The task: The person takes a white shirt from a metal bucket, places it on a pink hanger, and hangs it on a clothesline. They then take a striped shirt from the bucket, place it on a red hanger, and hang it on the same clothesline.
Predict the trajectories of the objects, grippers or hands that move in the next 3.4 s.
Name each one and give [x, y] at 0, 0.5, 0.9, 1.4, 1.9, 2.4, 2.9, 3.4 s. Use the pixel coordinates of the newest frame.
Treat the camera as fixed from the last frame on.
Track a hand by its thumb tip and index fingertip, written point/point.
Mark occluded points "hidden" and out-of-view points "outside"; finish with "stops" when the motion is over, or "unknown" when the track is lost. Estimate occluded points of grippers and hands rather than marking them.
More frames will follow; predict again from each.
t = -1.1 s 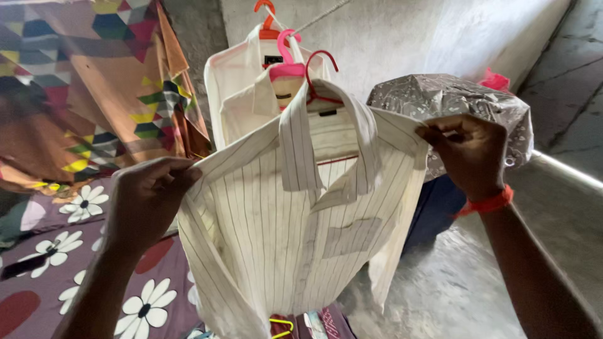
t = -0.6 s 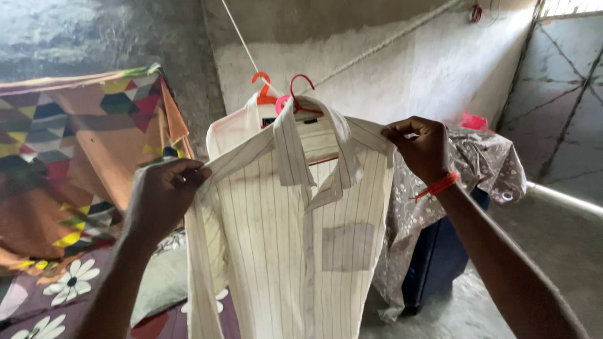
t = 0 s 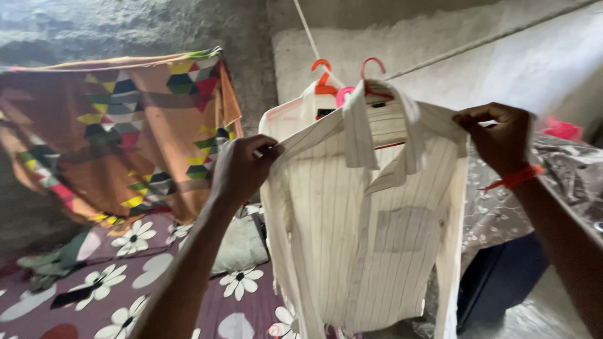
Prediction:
white striped shirt: [366, 217] [364, 220] [354, 237] [356, 242] [349, 228] [344, 225] [335, 235] [347, 225]
thin red hanger: [373, 94] [379, 109] [376, 133] [376, 138] [371, 135] [370, 133] [358, 136] [363, 128]
left hand: [281, 149]/[276, 146] [287, 162]/[283, 159] [289, 186]/[283, 181] [292, 202]/[285, 177] [272, 202]/[274, 178] [273, 202]/[268, 191] [238, 192]/[239, 190] [259, 216]/[253, 190]
right hand: [459, 115]/[463, 120] [467, 134]/[471, 136] [458, 159]/[464, 157] [450, 180]/[458, 156] [454, 174]/[455, 155] [424, 195]/[437, 171] [453, 182]/[453, 177] [438, 208]/[442, 204]

